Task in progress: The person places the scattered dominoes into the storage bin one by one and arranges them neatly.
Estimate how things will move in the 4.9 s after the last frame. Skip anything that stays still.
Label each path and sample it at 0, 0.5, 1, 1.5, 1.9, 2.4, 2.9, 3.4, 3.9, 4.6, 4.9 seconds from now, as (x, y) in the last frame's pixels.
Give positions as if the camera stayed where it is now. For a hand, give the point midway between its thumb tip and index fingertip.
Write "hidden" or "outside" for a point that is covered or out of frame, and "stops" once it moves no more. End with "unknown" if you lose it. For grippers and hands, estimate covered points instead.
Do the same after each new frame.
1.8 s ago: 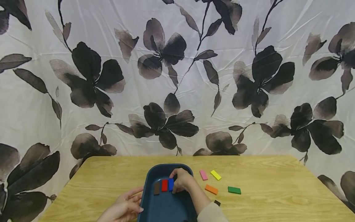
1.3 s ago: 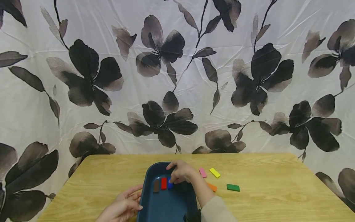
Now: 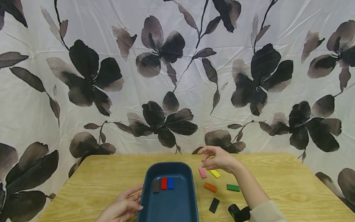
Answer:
black domino: (214, 205) (214, 205) (214, 205) (214, 205) (214, 205) (215, 203) (215, 199) (212, 188) (206, 177) (197, 167) (193, 165)
right hand: (195, 159) (205, 164) (212, 176) (214, 190) (213, 199) (209, 204) (210, 200) (207, 189) (201, 178) (192, 168) (187, 167)

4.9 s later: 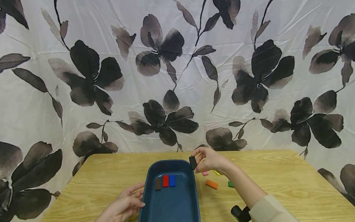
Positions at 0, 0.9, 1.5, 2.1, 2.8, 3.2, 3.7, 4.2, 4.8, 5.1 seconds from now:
black domino: (193, 163) (175, 166) (160, 177) (156, 188) (156, 196) (156, 196) (156, 198) stops
right hand: (188, 164) (170, 168) (156, 177) (151, 187) (153, 196) (153, 196) (153, 198) (153, 197) (156, 182) (163, 172)

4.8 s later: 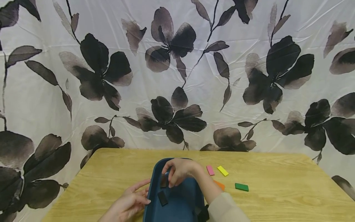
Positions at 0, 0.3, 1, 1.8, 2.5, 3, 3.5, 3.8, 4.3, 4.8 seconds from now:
right hand: (162, 180) (170, 171) (201, 163) (224, 169) (234, 177) (235, 183) (230, 184) (231, 184) (235, 186) (234, 182)

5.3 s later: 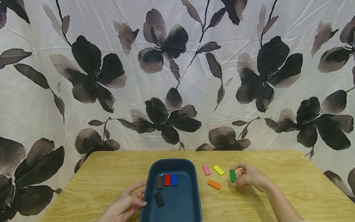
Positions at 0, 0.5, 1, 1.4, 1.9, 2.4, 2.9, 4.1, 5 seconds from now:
green domino: (233, 176) (227, 169) (219, 163) (209, 160) (197, 158) (186, 158) (176, 160) (165, 172) (167, 187)
right hand: (227, 175) (221, 170) (213, 164) (205, 161) (192, 160) (181, 159) (171, 160) (160, 171) (163, 187)

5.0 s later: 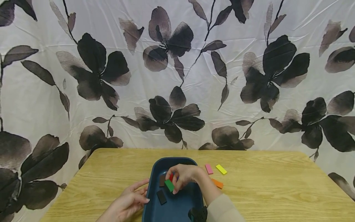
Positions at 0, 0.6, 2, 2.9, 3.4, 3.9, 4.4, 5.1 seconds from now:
right hand: (166, 185) (166, 189) (166, 178) (188, 162) (203, 170) (215, 178) (211, 183) (211, 185)

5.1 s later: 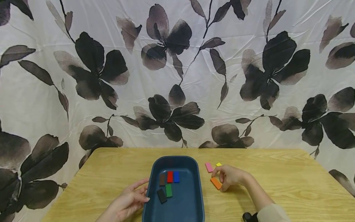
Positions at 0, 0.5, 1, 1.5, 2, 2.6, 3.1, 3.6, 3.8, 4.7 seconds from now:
orange domino: (216, 183) (217, 184) (215, 178) (209, 168) (200, 163) (188, 167) (180, 176) (178, 185) (178, 186) (178, 190)
right hand: (211, 183) (211, 184) (210, 179) (205, 170) (196, 165) (184, 168) (176, 177) (175, 184) (175, 186) (175, 189)

